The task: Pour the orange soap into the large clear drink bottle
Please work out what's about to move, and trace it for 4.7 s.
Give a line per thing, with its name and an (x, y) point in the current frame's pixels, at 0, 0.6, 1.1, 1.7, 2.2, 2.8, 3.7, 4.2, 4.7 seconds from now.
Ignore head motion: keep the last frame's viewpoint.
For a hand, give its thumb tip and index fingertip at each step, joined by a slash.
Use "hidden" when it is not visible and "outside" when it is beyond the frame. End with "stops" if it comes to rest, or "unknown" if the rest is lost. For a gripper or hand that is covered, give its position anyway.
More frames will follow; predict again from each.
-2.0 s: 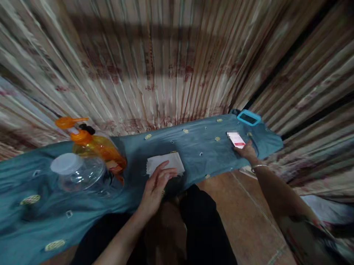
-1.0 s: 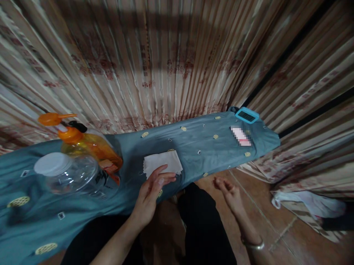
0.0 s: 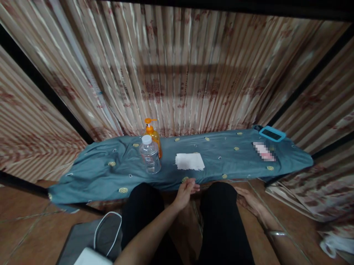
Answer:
orange soap bottle: (154, 140) (154, 140) (154, 140) (154, 140) (154, 140) (163, 137) (184, 146) stops
orange pump with dip tube: (149, 125) (149, 125) (149, 125) (149, 125) (149, 125) (167, 115) (189, 127) stops
left hand: (195, 179)/(195, 181) (156, 166)/(136, 157) (160, 154)/(133, 147) (159, 155)/(142, 148) (159, 156)/(142, 148) (162, 156)/(134, 148) (189, 153)/(176, 138) (189, 154)/(182, 146) (190, 153)/(182, 146)
right hand: (230, 182)/(229, 180) (221, 176)/(223, 173) (193, 170)/(195, 163) (179, 162)/(181, 154) (149, 135)/(150, 128) (160, 123)/(161, 119) (182, 134)/(183, 131) (183, 134)/(184, 132) (182, 136)/(181, 134)

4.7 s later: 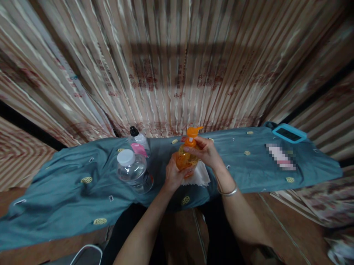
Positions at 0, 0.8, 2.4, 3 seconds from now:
right hand: (183, 146)/(182, 142) (187, 148)/(192, 140) (187, 151)/(189, 137) (188, 147)/(188, 143)

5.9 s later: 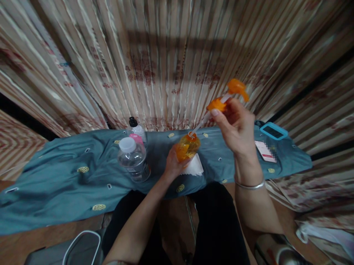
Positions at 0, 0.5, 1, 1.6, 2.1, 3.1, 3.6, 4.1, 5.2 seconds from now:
orange soap bottle: (187, 148) (186, 148) (185, 149) (185, 149) (183, 165) stops
orange pump with dip tube: hidden (342, 56) (255, 128) (226, 153) (231, 160) stops
large clear drink bottle: (134, 160) (134, 160) (134, 160) (134, 160) (134, 160) (136, 156) (137, 155) (135, 154) (185, 183)
white bottle cap: (127, 144) (127, 144) (127, 144) (127, 144) (127, 144) (128, 143) (126, 139) hidden (231, 180)
left hand: (189, 159)/(181, 146) (189, 158)/(181, 145) (189, 158)/(178, 142) (189, 161)/(172, 140) (165, 173)/(137, 155) (148, 158)/(121, 148) (148, 158)/(121, 148) (150, 161)/(114, 149) (203, 207)/(182, 175)

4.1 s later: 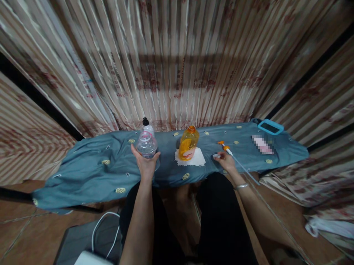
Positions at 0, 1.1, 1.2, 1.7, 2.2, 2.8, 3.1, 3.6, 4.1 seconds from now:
large clear drink bottle: (148, 148) (190, 165) (199, 169) (216, 173) (220, 164) (215, 159) (217, 160) (221, 160) (224, 161)
left hand: (160, 153)/(131, 144) (203, 178)/(187, 159) (215, 183)/(198, 163) (208, 166)/(199, 147) (192, 148)/(182, 134) (193, 150)/(188, 139) stops

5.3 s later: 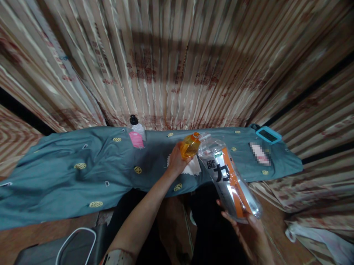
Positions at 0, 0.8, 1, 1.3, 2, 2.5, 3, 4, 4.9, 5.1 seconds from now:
large clear drink bottle: (227, 177) (230, 179) (230, 179) (231, 179) (231, 180) (231, 180) (231, 180) stops
right hand: (246, 208)/(237, 194) (252, 214)/(240, 196) (253, 216)/(243, 197) (249, 215)/(244, 192) (249, 218)/(241, 196) (249, 219)/(241, 198) (247, 219)/(243, 195) stops

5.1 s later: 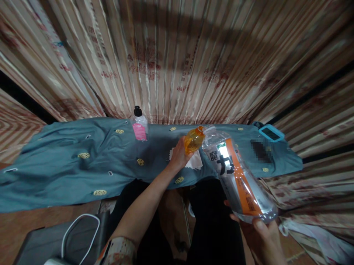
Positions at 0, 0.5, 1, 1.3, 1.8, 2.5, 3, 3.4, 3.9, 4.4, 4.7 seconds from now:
right hand: (248, 210)/(247, 189) (248, 210)/(247, 186) (250, 210)/(246, 186) (251, 212)/(246, 191) (252, 211)/(247, 187) (251, 213)/(246, 193) (251, 213)/(245, 195) (251, 213)/(245, 194) (253, 215)/(247, 192) (250, 214)/(246, 193) (249, 213)/(245, 193)

